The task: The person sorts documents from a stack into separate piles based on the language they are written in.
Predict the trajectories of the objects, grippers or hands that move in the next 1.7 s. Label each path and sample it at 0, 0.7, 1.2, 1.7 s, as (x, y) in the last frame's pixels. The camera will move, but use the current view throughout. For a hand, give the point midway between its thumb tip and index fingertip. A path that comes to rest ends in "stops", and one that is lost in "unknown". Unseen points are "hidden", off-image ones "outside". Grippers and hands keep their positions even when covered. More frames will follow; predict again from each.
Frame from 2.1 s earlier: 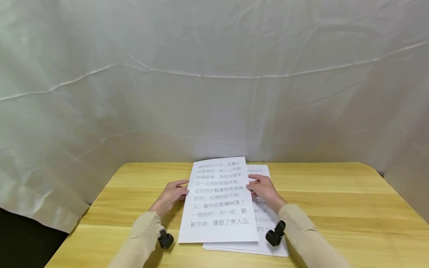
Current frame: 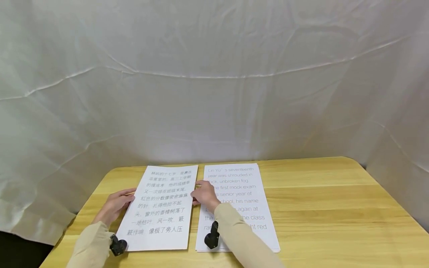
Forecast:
right hand: (196, 188) (194, 196) (196, 195) (203, 180)

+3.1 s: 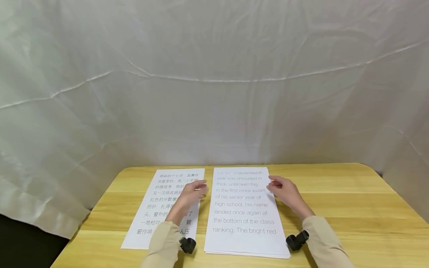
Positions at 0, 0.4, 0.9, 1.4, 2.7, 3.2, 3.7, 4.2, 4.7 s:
sheet with English text: (243, 207) (243, 207) (243, 207) (243, 207) (243, 206) (243, 203) (243, 203) (251, 203) (267, 206)
left hand: (208, 185) (211, 186) (212, 190) (214, 196) (214, 190) (212, 191) (211, 191) (219, 191) (233, 191)
right hand: (270, 183) (273, 187) (276, 189) (272, 193) (273, 190) (274, 189) (274, 189) (281, 189) (296, 190)

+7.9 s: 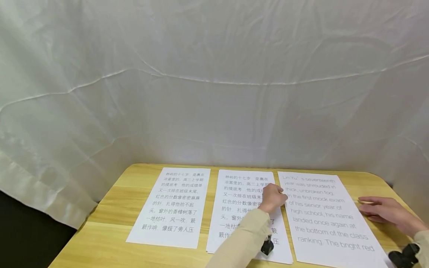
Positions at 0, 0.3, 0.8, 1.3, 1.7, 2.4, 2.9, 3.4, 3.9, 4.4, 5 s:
left hand: (286, 194) (280, 189) (250, 179) (228, 183) (220, 187) (218, 190) (219, 192) (217, 196) (220, 187) stops
right hand: (360, 203) (358, 197) (334, 192) (305, 191) (288, 193) (281, 194) (280, 199) (278, 199) (278, 195) (279, 194) (284, 191)

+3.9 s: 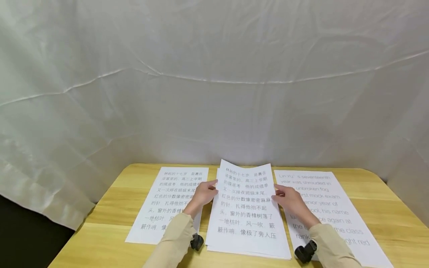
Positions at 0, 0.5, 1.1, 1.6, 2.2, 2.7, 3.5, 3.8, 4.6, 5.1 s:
sheet with Chinese text: (246, 206) (245, 206) (249, 201) (249, 201) (244, 199) (242, 200) (218, 203) (213, 204) (196, 204) (191, 203)
left hand: (219, 186) (218, 186) (218, 185) (217, 184) (212, 182) (211, 183) (188, 191) (183, 192) (168, 193) (164, 193)
right hand: (275, 192) (276, 192) (282, 189) (282, 189) (278, 186) (276, 187) (252, 189) (246, 189) (228, 189) (223, 189)

